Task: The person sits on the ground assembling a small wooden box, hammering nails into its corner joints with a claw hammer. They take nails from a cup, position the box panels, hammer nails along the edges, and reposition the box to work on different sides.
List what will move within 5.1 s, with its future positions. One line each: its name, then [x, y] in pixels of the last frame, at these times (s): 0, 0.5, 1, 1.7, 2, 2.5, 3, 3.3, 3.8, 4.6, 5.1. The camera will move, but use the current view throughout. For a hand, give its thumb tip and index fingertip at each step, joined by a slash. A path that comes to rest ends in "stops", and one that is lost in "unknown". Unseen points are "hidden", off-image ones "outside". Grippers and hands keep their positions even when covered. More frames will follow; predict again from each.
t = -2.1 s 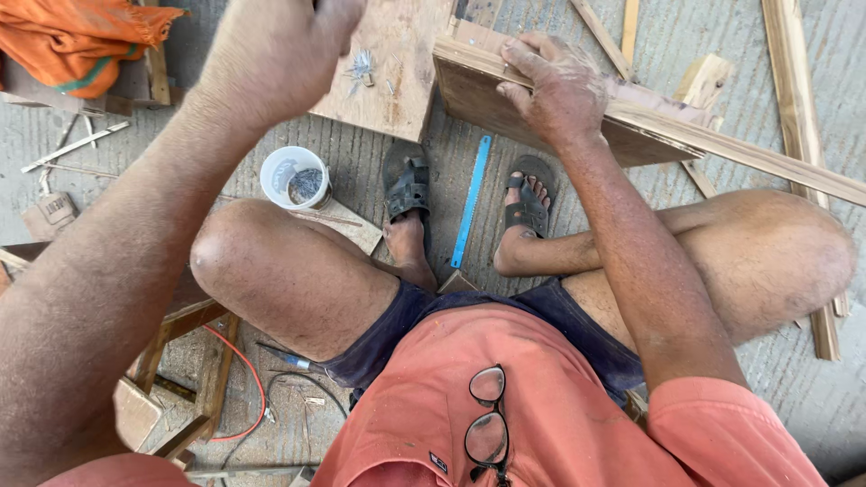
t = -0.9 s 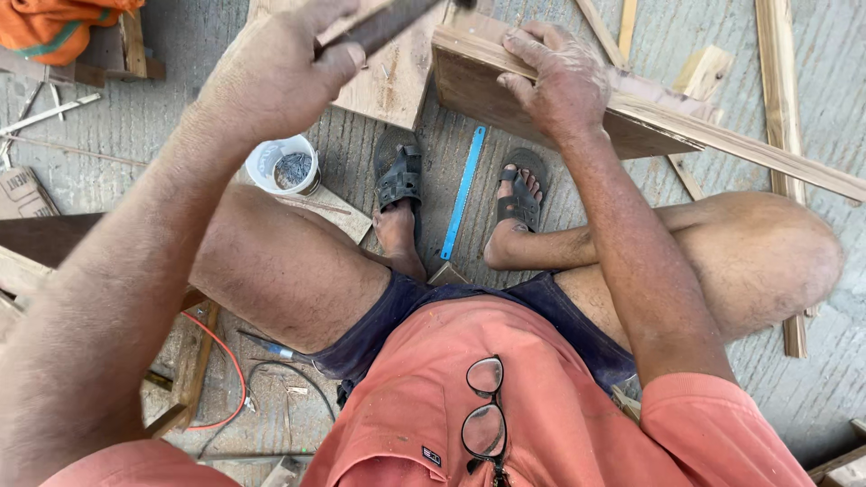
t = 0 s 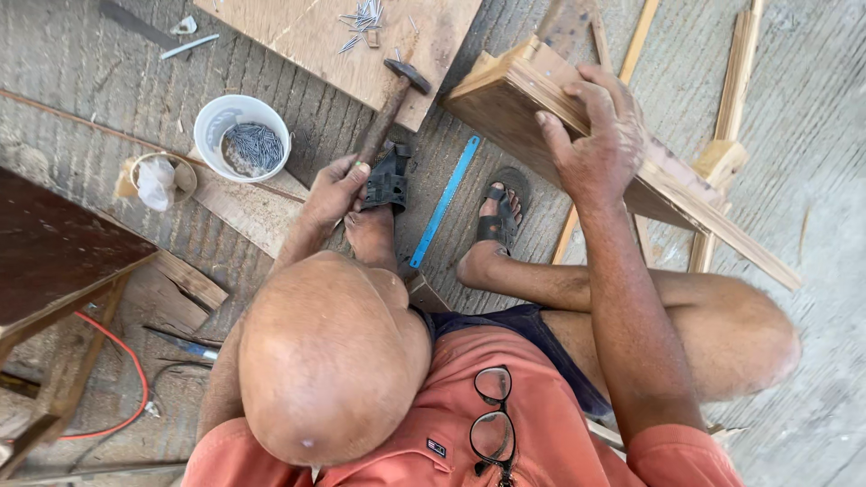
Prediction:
hammer with wooden handle: [384, 119] [421, 154] [468, 89] [403, 136] [401, 117] hidden hidden hidden hidden hidden hidden
plywood box assembly: [568, 142] [568, 118] [585, 121] [582, 117] [585, 122] [577, 133] [597, 142] [594, 144] [593, 136] [586, 134] [576, 137]
long wooden strip: [652, 173] [684, 131] [690, 137] [680, 139] [672, 150] [656, 177] [713, 182] [783, 33] [627, 172] [613, 190] [614, 181]
left hand: [366, 169]/[371, 167] [398, 178]/[391, 155] [439, 96]/[429, 82] [376, 159]/[360, 151] [378, 150]/[364, 133] [491, 138]/[492, 33] [523, 99]/[535, 20] [520, 100]/[527, 20] [505, 115]/[524, 15] [517, 33]/[527, 15] [464, 69]/[462, 40]
right hand: [542, 119]/[570, 91] [568, 92]/[616, 18] [565, 104]/[622, 17] [560, 106]/[611, 28] [560, 106]/[589, 68] [639, 205]/[679, 162] [768, 255]/[796, 221] [776, 277]/[780, 260] [712, 285]/[691, 303] [591, 212]/[610, 160] [589, 186]/[596, 137]

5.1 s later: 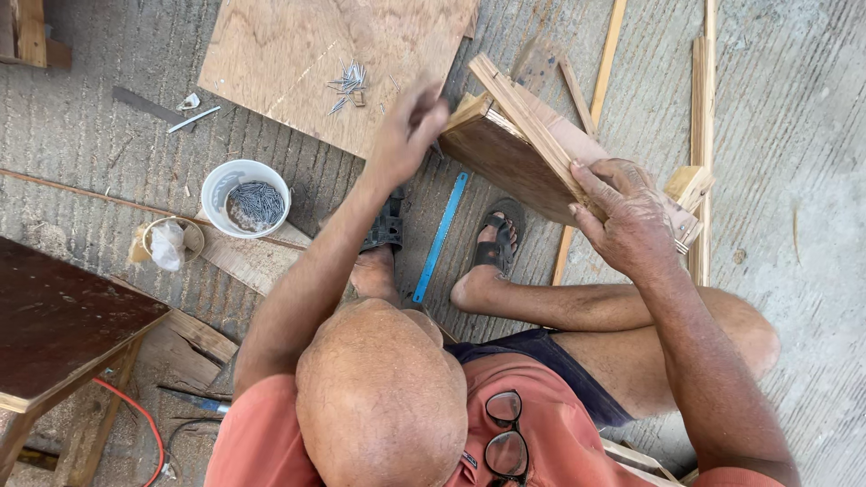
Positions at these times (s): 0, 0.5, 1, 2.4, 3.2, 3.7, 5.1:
hammer with wooden handle: hidden [383, 160] [437, 108] [444, 12] [469, 36] [360, 113] hidden
long wooden strip: [595, 206] [590, 202] [601, 219] [659, 213] [635, 188] [652, 176] [653, 202]
left hand: [445, 118]/[441, 92] [388, 208]/[366, 179] [403, 201]/[379, 131] [458, 68]/[441, 65] [476, 87]/[457, 54] [370, 187]/[385, 185] [388, 149]/[383, 126]
right hand: [573, 212]/[573, 168] [570, 210]/[569, 169] [565, 209]/[563, 166] [612, 199]/[598, 171] [600, 178]/[604, 158] [628, 160]/[632, 138] [590, 180]/[586, 160]

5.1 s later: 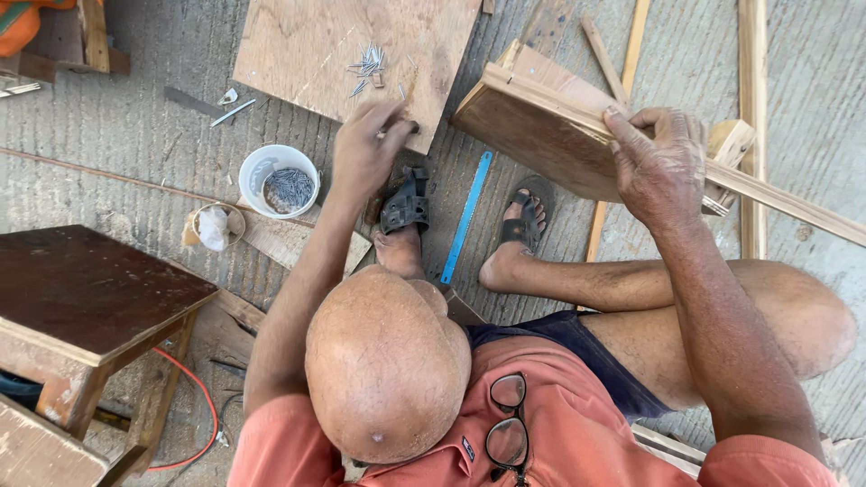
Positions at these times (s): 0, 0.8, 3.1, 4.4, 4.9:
long wooden strip: [683, 162] [675, 168] [658, 162] stops
left hand: [406, 125]/[401, 103] [489, 80]/[495, 58] [481, 94]/[471, 89] [481, 117]/[475, 68] [477, 118]/[472, 65]
right hand: [614, 145]/[608, 123] [611, 149]/[610, 128] [559, 120]/[549, 98] stops

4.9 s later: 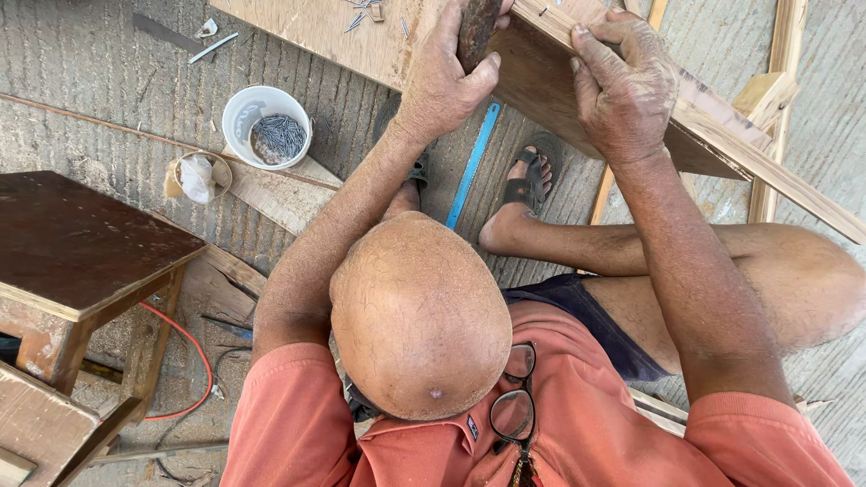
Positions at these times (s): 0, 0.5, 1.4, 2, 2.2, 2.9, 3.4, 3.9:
hammer with wooden handle: [480, 19] [481, 20] [504, 25] outside [488, 33] [437, 26] outside outside
plywood box assembly: [616, 92] [610, 91] [624, 98] [624, 98] [628, 95] [625, 93] [597, 84] [623, 92]
left hand: [489, 60]/outside [444, 94]/[423, 53] [415, 101]/[431, 15] [423, 76]/outside [409, 105]/[418, 28] [376, 100]/[366, 33] [347, 6]/outside [355, 10]/[334, 6]
right hand: [581, 66]/[576, 42] [572, 61]/[571, 41] [568, 68]/[566, 45] [569, 71]/[566, 48] [568, 65]/[568, 43] [568, 66]/[566, 46] [624, 109]/[637, 85] [619, 149]/[638, 128]

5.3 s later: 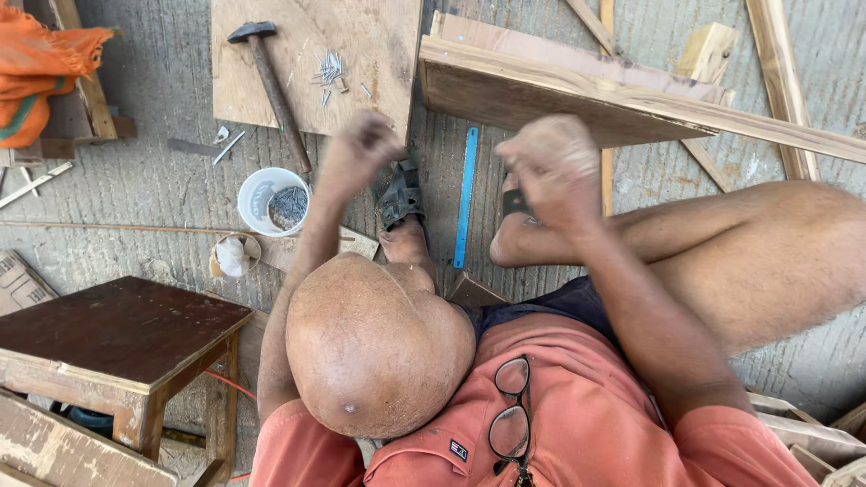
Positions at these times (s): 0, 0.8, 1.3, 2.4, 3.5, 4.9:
hammer with wooden handle: [276, 92] [253, 69] [156, 129] [512, 127] [468, 127] [543, 81]
long wooden strip: [647, 103] [657, 104] [654, 102] [665, 107] [678, 110] [685, 112]
left hand: [396, 148]/[387, 133] [273, 138]/[269, 134] [270, 290]/[240, 227] [491, 215]/[466, 166] [467, 201]/[439, 162] [480, 209]/[452, 137]
right hand: [507, 157]/[506, 155] [535, 64]/[536, 55] [520, 65]/[522, 55] [508, 68]/[517, 24] [554, 98]/[570, 72] [545, 106]/[560, 83]

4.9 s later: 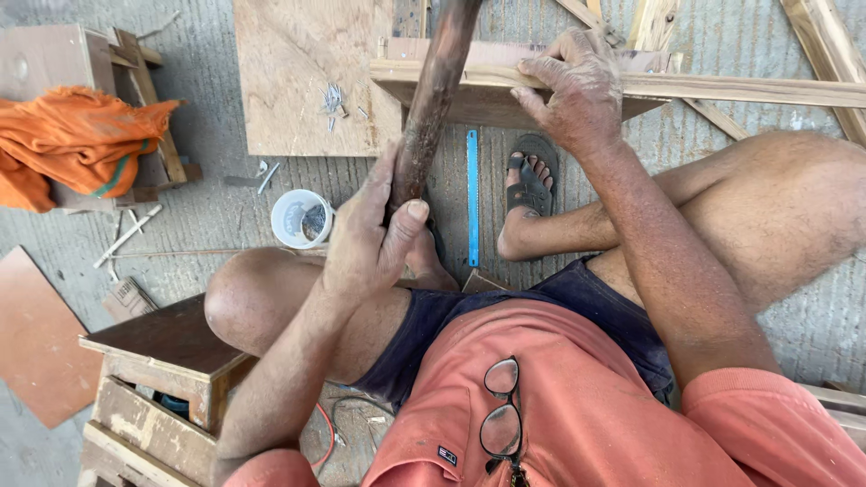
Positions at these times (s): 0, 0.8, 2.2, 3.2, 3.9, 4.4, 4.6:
hammer with wooden handle: [436, 84] [363, 94] [427, 130] [214, 183] [223, 182] [215, 174] [216, 171]
long wooden strip: [625, 84] [631, 83] [634, 85] [581, 93] [566, 81] stops
left hand: [416, 201]/[385, 142] [397, 207]/[372, 139] [413, 198]/[383, 155] [267, 254]/[241, 222] [268, 276]/[243, 232] [275, 267]/[250, 226] [278, 258]/[248, 218]
right hand: [517, 99]/[526, 75] [516, 96]/[526, 72] [513, 98]/[524, 73] [431, 75]/[431, 58] [382, 112]/[385, 103] [354, 118]/[357, 109] [351, 125]/[346, 113]

